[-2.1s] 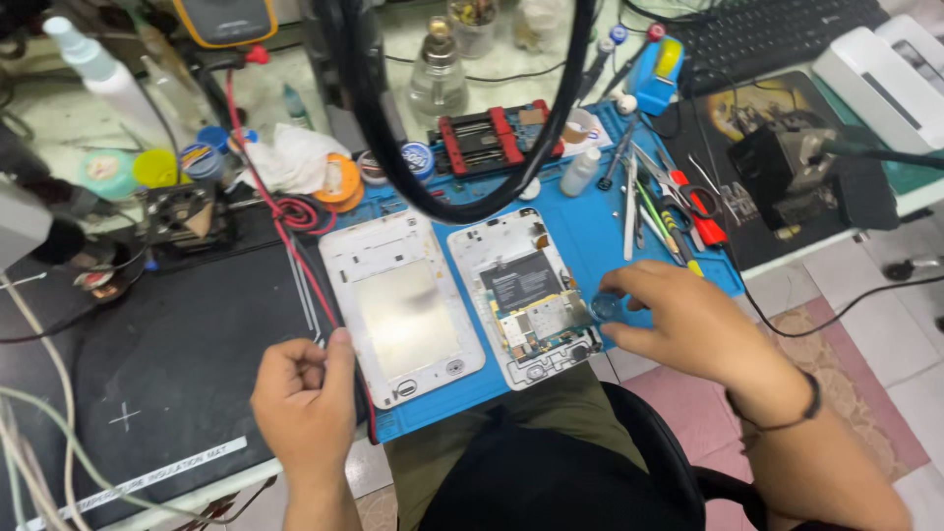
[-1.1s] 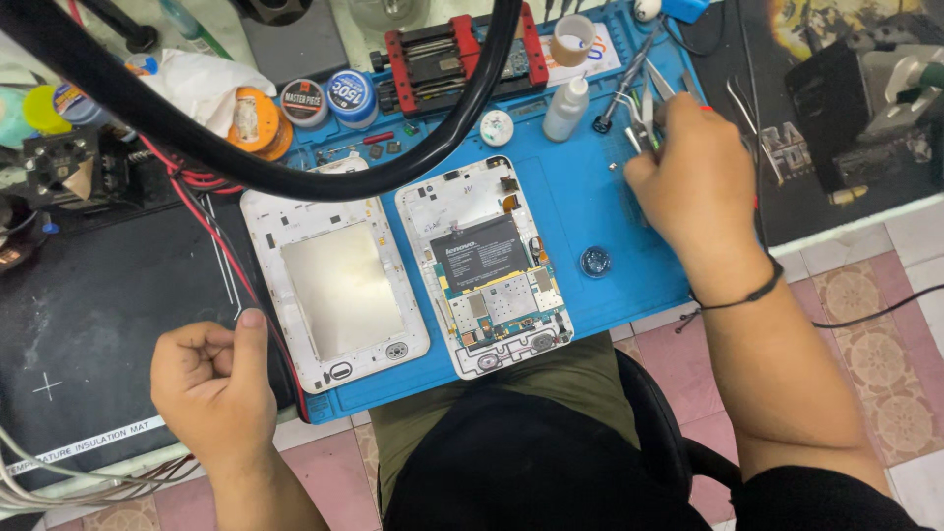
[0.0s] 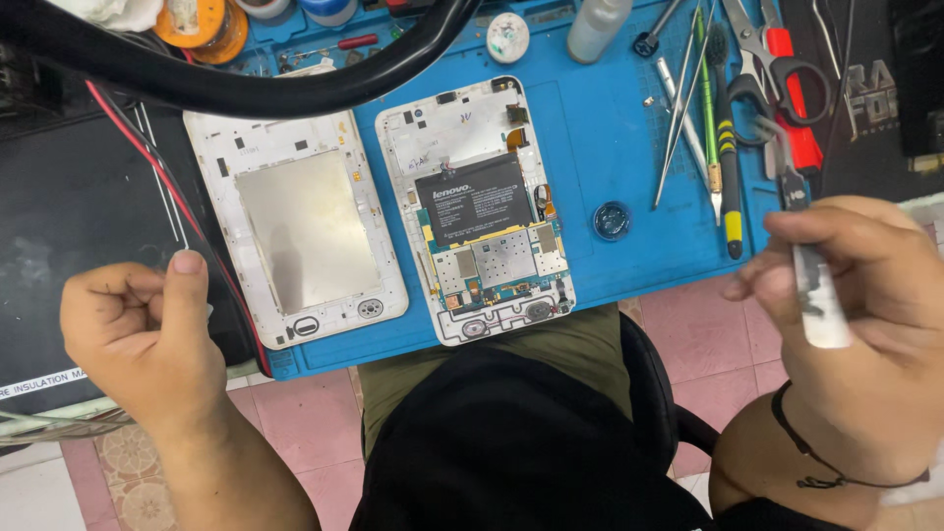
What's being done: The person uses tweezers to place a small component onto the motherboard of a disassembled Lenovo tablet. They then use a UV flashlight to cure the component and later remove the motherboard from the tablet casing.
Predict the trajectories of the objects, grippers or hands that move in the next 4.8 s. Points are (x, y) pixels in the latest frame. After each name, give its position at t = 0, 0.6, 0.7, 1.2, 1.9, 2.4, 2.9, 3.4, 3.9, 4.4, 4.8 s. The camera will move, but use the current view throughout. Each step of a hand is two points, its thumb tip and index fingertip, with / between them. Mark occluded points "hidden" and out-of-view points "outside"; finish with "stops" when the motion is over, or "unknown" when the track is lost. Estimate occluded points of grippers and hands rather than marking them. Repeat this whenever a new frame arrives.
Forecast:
blue bottle cap: (611, 221) (611, 221) (611, 221) (611, 221) (567, 355) (496, 392) (469, 408) (474, 405) (462, 423) (455, 420) (447, 429)
curved tweezers with worn black coating: (802, 236) (649, 224) (652, 223) (646, 225) (632, 351) (734, 349) (712, 368) (688, 364) (611, 466) (632, 447) (618, 455)
tablet motherboard with metal shields: (499, 263) (496, 253) (500, 249) (505, 242) (499, 268) stops
left hand: (188, 257)/(150, 282) (493, 312)/(505, 277) (504, 307)/(523, 263) (520, 287)/(533, 255) (527, 379)/(545, 315) (477, 407)/(501, 341) (473, 441)/(467, 387) (495, 438)/(468, 382) (467, 448)/(477, 384) (476, 453)/(462, 414) (474, 456)/(449, 430)
right hand: (763, 279)/(788, 220) (613, 256)/(637, 205) (612, 252)/(635, 201) (599, 254)/(626, 194) (574, 376)/(591, 312) (752, 365)/(685, 333) (685, 388)/(694, 343) (637, 387)/(659, 365) (609, 469)/(584, 427) (574, 443)/(572, 414) (559, 438)/(557, 413)

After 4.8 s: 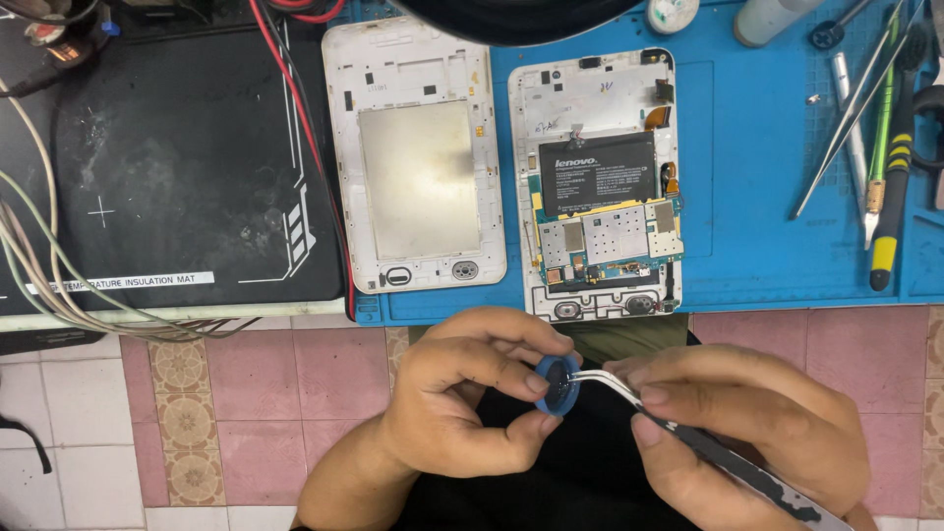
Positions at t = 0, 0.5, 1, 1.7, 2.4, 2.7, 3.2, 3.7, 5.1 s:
blue bottle cap: (556, 383) (551, 379) (554, 376) (542, 379) (539, 385) (534, 384) (508, 343) (543, 323) (246, 241)
curved tweezers with worn black coating: (708, 448) (698, 451) (697, 445) (683, 455) (681, 460) (683, 442) (822, 359) outside (802, 314)
left hand: (548, 421)/(534, 389) (543, 413)/(522, 382) (547, 412)/(526, 379) (537, 414)/(512, 388) (536, 425)/(507, 399) (535, 422)/(501, 385) (515, 381)/(475, 330) (550, 360)/(511, 308) (293, 269)/(240, 274)
right hand: (639, 421)/(645, 395) (622, 425)/(637, 393) (618, 415)/(633, 383) (612, 417)/(627, 393) (599, 424)/(612, 401) (607, 426)/(627, 399) (768, 349)/(792, 337) (904, 302)/(919, 295) (739, 298)/(777, 282)

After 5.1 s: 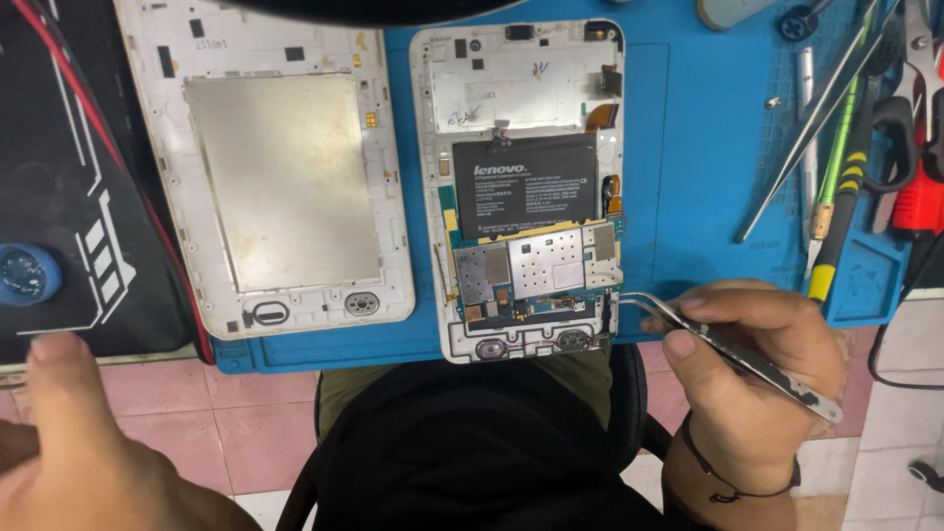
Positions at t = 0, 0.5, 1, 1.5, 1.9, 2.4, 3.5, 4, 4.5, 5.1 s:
curved tweezers with worn black coating: (735, 353) (763, 359) (713, 374) (705, 374) (702, 370) (704, 370) (709, 376) (705, 372) (700, 373) (694, 374)
left hand: (116, 305)/(19, 324) (580, 309)/(632, 242) (546, 333)/(568, 267) (561, 329)/(564, 279) (563, 328)/(562, 278) (562, 322)/(556, 275) (555, 322)/(552, 275) (555, 320)/(548, 274) (553, 318)/(546, 284) (558, 318)/(546, 290)
right hand: (673, 329)/(712, 314) (712, 336)/(747, 320) (649, 345)/(689, 327) (644, 355)/(683, 329) (636, 355)/(674, 324) (633, 349)/(670, 325) (643, 352)/(675, 328) (639, 349)/(672, 328) (628, 351)/(665, 327) (629, 347)/(663, 330)

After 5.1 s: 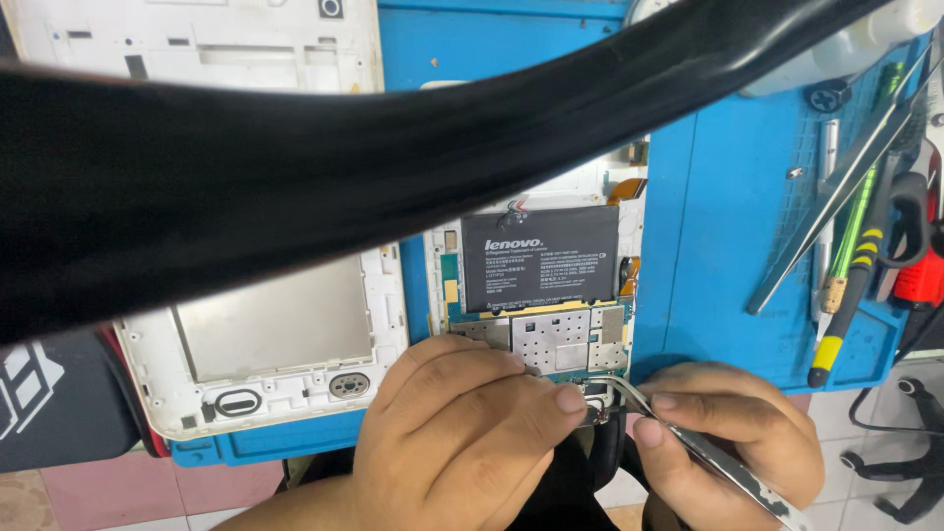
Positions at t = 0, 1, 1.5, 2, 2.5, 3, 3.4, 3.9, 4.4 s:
curved tweezers with worn black coating: (705, 454) (695, 456) (649, 480) (703, 463) (703, 453) (707, 451) (705, 453) (711, 479) (696, 482)
left hand: (575, 415)/(569, 396) (560, 414)/(567, 397) (553, 418)/(560, 401) (553, 424)/(557, 407) (566, 416)/(571, 408) (563, 421)/(572, 412) (562, 427)/(569, 416) (560, 425)/(574, 416) (550, 428)/(571, 421)
right hand: (634, 417)/(672, 404) (641, 420)/(682, 408) (609, 444)/(653, 439) (632, 436)/(679, 417) (626, 430)/(663, 406) (633, 429)/(667, 405) (631, 429)/(656, 407) (647, 447)/(681, 429) (661, 459)/(676, 430)

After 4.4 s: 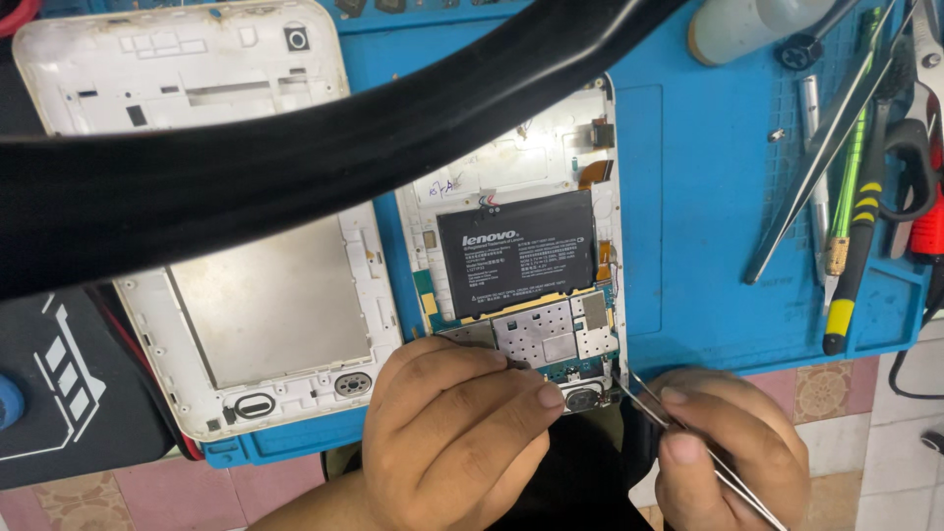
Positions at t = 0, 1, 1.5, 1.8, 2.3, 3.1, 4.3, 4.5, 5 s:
curved tweezers with worn black coating: (702, 450) (631, 472) (626, 471) (626, 469) (630, 468) (639, 469) (620, 500) (620, 502) (663, 487)
left hand: (542, 402)/(553, 391) (545, 404)/(537, 394) (554, 421)/(544, 396) (555, 425)/(543, 398) (553, 423)/(545, 395) (556, 428)/(549, 399) (558, 411)/(560, 403) (561, 411)/(568, 401) (564, 417)/(565, 402)
right hand: (666, 430)/(680, 400) (578, 423)/(606, 409) (575, 422)/(607, 413) (574, 422)/(609, 411) (577, 418)/(609, 408) (583, 416)/(616, 410) (575, 438)/(598, 425) (577, 426)/(594, 421) (620, 425)/(647, 415)

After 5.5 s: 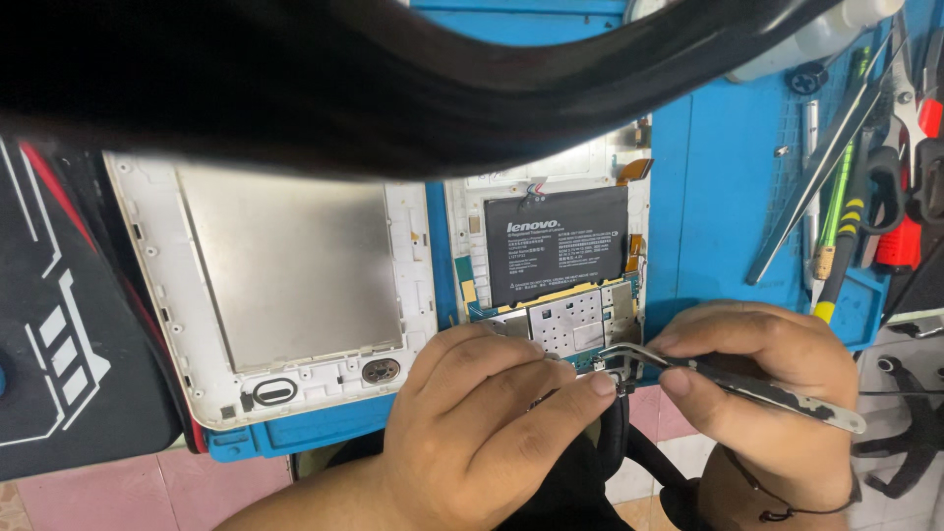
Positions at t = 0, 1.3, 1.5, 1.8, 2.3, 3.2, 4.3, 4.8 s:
curved tweezers with worn black coating: (737, 383) (765, 356) (765, 356) (746, 335) (719, 323) (715, 307) stops
left hand: (599, 402)/(603, 375) (596, 409)/(609, 377) (593, 398)/(602, 372) (591, 397)/(595, 372) (581, 373)/(589, 363) stops
right hand: (669, 376)/(686, 347) (691, 372)/(683, 332) (695, 392)/(675, 353) (691, 381)/(652, 340) (672, 380)/(633, 348) (668, 364)/(631, 344) (677, 355)/(645, 337) (673, 358)/(642, 344)

